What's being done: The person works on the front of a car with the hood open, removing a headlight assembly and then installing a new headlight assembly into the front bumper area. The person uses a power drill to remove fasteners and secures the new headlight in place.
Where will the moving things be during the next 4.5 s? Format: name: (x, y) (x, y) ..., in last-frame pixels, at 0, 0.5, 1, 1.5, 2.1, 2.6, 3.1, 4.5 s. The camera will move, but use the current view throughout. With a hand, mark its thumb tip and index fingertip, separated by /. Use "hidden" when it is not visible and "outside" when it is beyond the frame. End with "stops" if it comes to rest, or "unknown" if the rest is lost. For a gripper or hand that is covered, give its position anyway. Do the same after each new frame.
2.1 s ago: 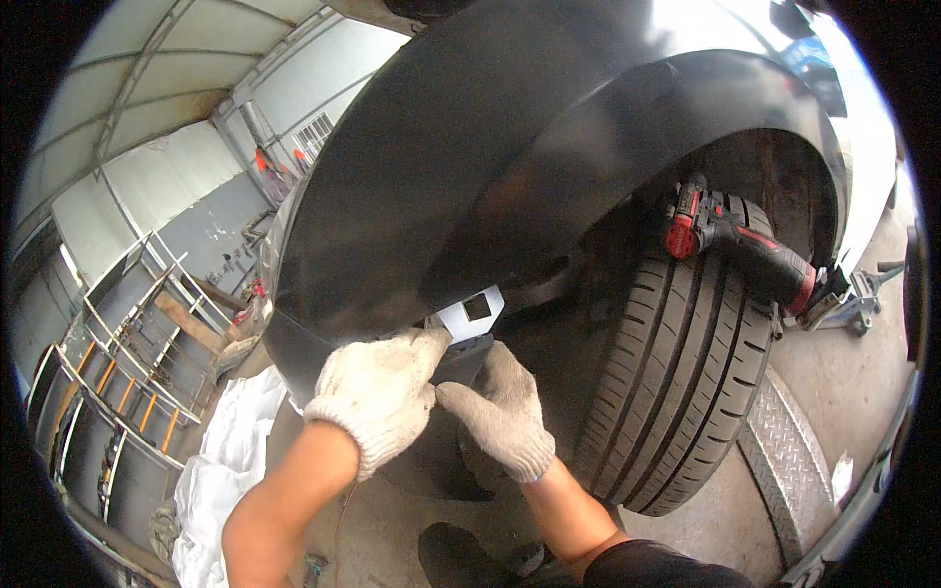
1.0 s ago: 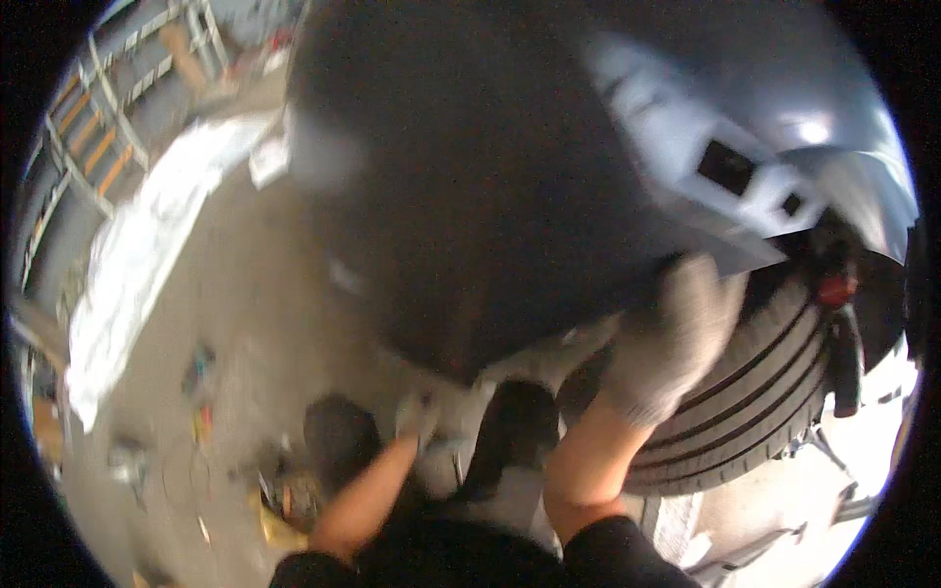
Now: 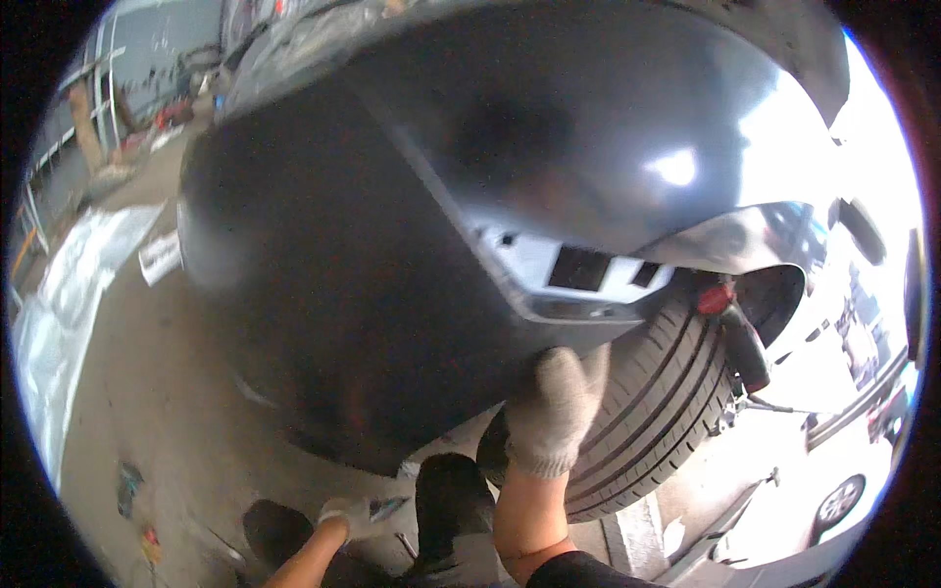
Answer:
clear wedge-shaped lamp assembly: (375, 510) (480, 544) (580, 324) (582, 288) (587, 290) (584, 287) (599, 286) (595, 283)
left hand: (382, 526)/(364, 508) (439, 553)/(463, 502) (351, 326)/(361, 265) (459, 336)/(471, 284) (479, 365)/(490, 292) (461, 355)/(485, 293) (502, 362)/(523, 292) (488, 367)/(512, 283)
right hand: (556, 349)/(566, 292) (523, 532)/(495, 459) (701, 310)/(667, 290) (651, 282)/(649, 261) (666, 293)/(669, 268) (661, 275)/(660, 264) (659, 274)/(655, 243) (615, 282)/(581, 263)

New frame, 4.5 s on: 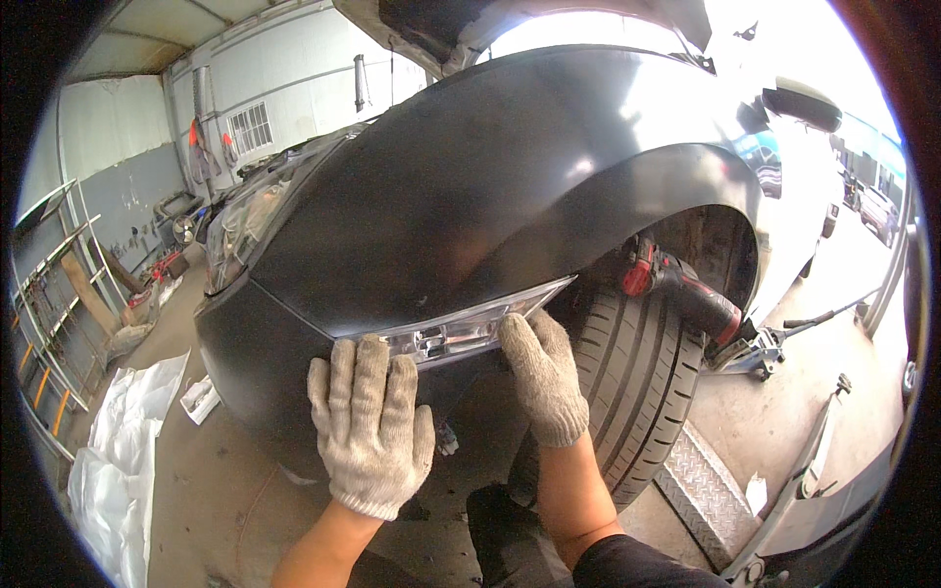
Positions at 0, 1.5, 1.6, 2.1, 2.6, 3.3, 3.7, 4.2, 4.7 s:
clear wedge-shaped lamp assembly: (450, 335) (444, 326) (440, 322) (444, 337) (458, 338) (495, 327) (537, 307) (472, 325) (501, 312)
left hand: (423, 411)/(402, 353) (386, 374)/(373, 321) (386, 375)/(365, 325) (394, 378)/(372, 330) (419, 396)/(397, 351) (442, 432)/(426, 398) (423, 351)/(382, 285) (537, 300)/(515, 230) (582, 324)/(560, 268)
right hand: (502, 319)/(485, 312) (472, 310)/(464, 303) (467, 315)/(460, 305) (480, 344)/(476, 316) (497, 327)/(495, 301) (502, 325)/(518, 283) (496, 326)/(513, 284) (536, 311)/(571, 275) (546, 326)/(588, 284)

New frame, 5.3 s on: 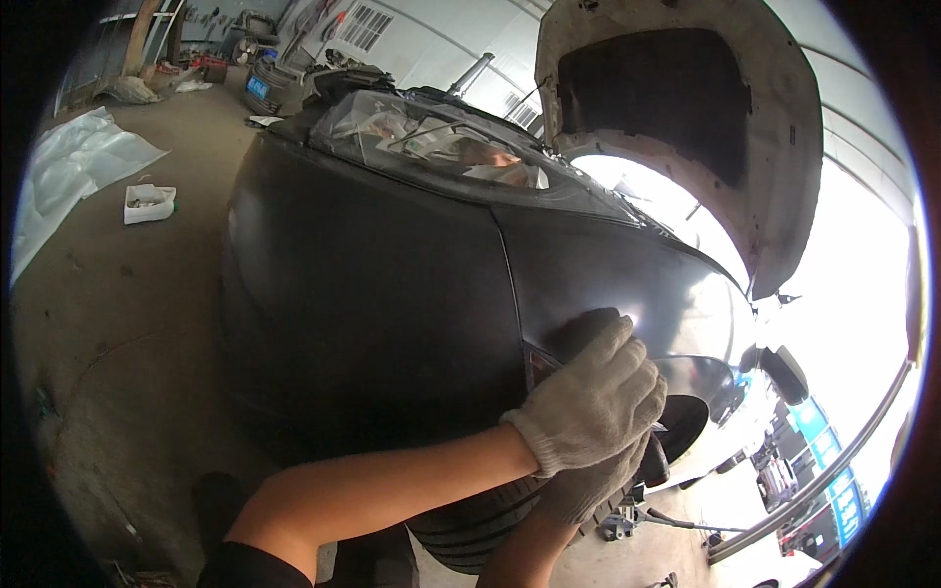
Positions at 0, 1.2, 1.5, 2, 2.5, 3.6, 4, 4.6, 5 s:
clear wedge-shaped lamp assembly: (556, 378) (602, 407) (612, 402) (624, 403) (575, 380) (572, 389) stops
left hand: (648, 419)/(656, 384) (646, 479)/(656, 442) (630, 473)/(646, 435) (638, 482)/(651, 458) (623, 452)/(633, 435) (629, 431)/(637, 377) (621, 428)/(633, 379) (600, 425)/(629, 380) (606, 432)/(630, 352)
right hand: (596, 402)/(638, 383) (595, 407)/(618, 384) (596, 409)/(618, 386) (596, 411)/(616, 386) (596, 414)/(614, 391) (634, 406)/(627, 394) (629, 414)/(625, 402) (620, 403)/(618, 388) (619, 405)/(617, 385)

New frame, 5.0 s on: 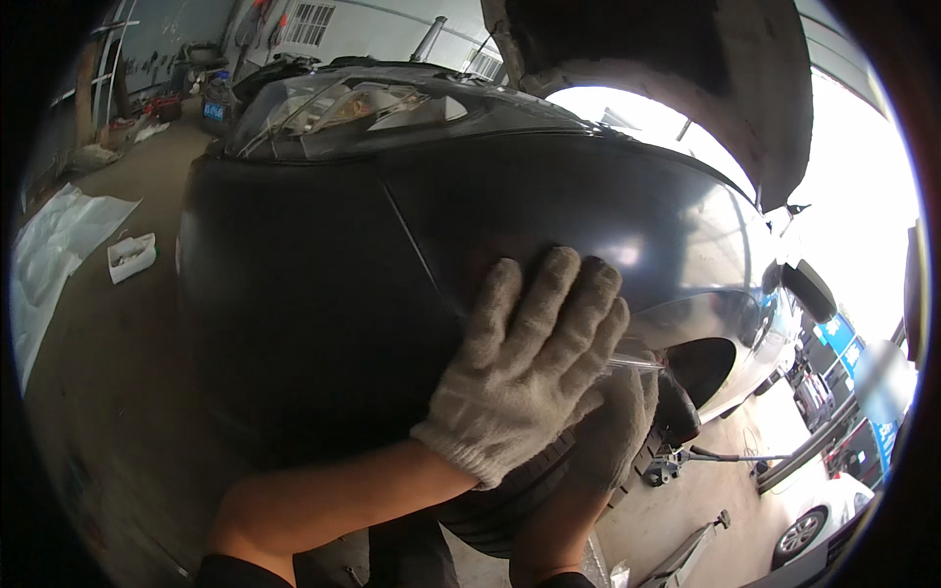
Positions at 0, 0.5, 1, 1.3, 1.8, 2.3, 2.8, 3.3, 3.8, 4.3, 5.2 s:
clear wedge-shaped lamp assembly: (566, 360) (562, 360) (542, 361) (543, 362) (522, 362) (505, 360) (494, 364) (535, 363) (548, 370) (561, 376) (549, 413)
left hand: (611, 406)/(623, 302) (564, 345)/(561, 232) (499, 331)/(475, 188) (472, 332)/(466, 189) (445, 327)/(454, 179) (451, 339)/(444, 178) (461, 354)/(452, 196) (426, 335)/(448, 188) (441, 334)/(436, 179) (439, 338)/(434, 184) (400, 361)/(390, 190)
right hand: (626, 368)/(621, 340) (601, 354)/(591, 327) (564, 372)/(552, 326) (556, 375)/(561, 330) (505, 365)/(485, 336) (496, 375)/(468, 334) (447, 383)/(444, 339) (519, 373)/(522, 330) (604, 375)/(595, 347) (609, 393)/(615, 362) (584, 438)/(593, 402)

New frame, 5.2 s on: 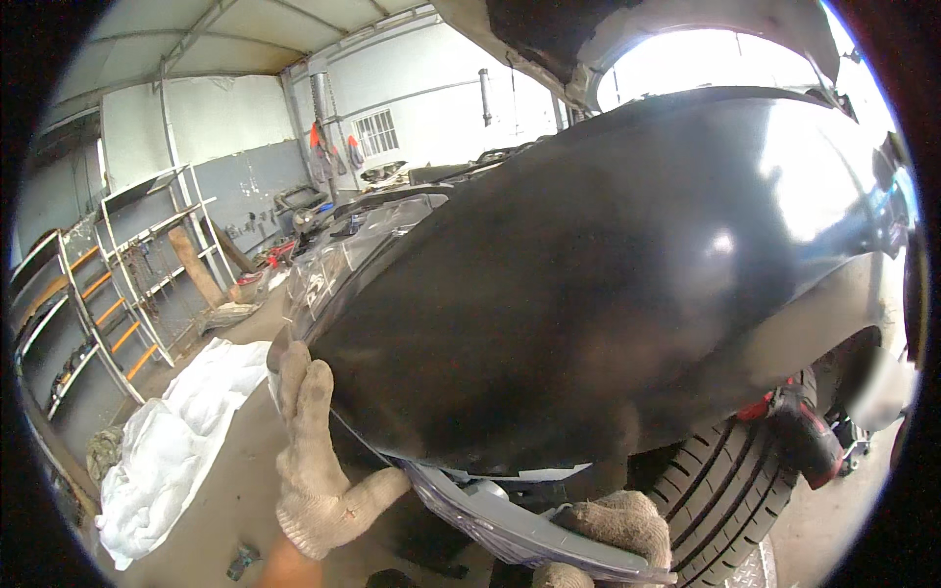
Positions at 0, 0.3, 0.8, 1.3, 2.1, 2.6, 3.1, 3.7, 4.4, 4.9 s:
clear wedge-shaped lamp assembly: (507, 529) (516, 519) (524, 501) (510, 484) (520, 473) (527, 472) (551, 463) (541, 455) (509, 449) (485, 439)
left hand: (401, 475)/(318, 366) (411, 484)/(314, 363) (416, 481)/(316, 361) (411, 473)/(314, 360) (413, 458)/(329, 356) (491, 477)/(394, 362) (538, 485)/(483, 394) (540, 485)/(474, 388) (515, 492)/(452, 401) (486, 491)/(401, 378)
right hand: (534, 562)/(565, 520) (553, 544)/(581, 500) (578, 511)/(593, 474) (579, 480)/(597, 423) (555, 485)/(589, 409) (540, 480)/(540, 431) (529, 469)/(547, 406) (540, 463)/(530, 423) (501, 472)/(511, 425) (492, 488)/(504, 434)

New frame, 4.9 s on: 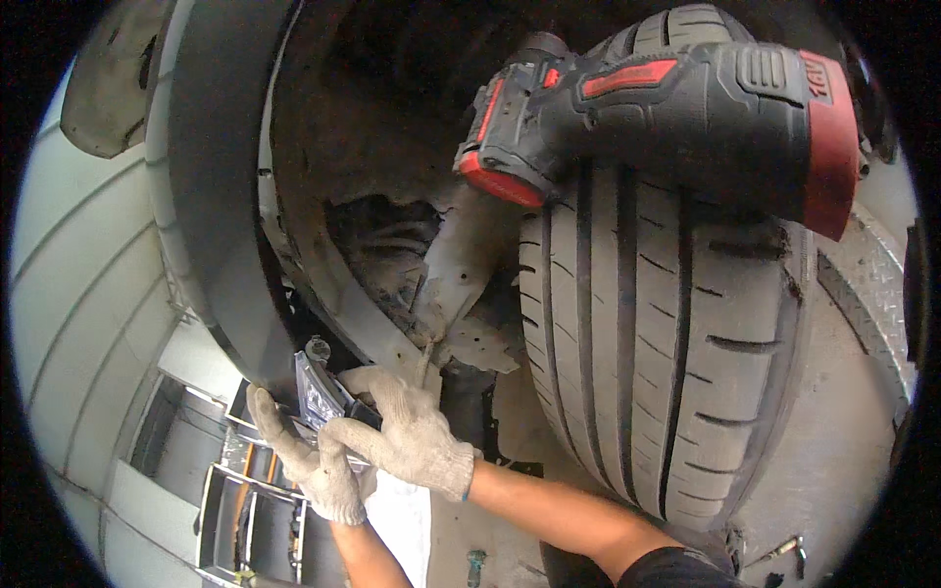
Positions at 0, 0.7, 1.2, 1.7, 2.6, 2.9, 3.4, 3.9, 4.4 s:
clear wedge-shaped lamp assembly: (324, 397) (317, 400) (302, 395) (300, 392) (359, 388) (374, 387) (412, 352) (464, 425) (397, 417)
left hand: (339, 429)/(260, 393) (336, 434)/(261, 394) (323, 431)/(255, 391) (312, 418)/(247, 387) (440, 436)/(362, 420) (529, 501)/(489, 479) (571, 527)/(573, 510) (468, 551)/(482, 532) (312, 577)/(339, 564)
right hand: (338, 426)/(351, 384) (334, 430)/(351, 396) (327, 429)/(343, 390) (315, 419)/(341, 394) (355, 389)/(378, 375) (375, 373)/(399, 368) (408, 332)/(426, 330) (479, 392)/(490, 398) (418, 395)/(467, 392)

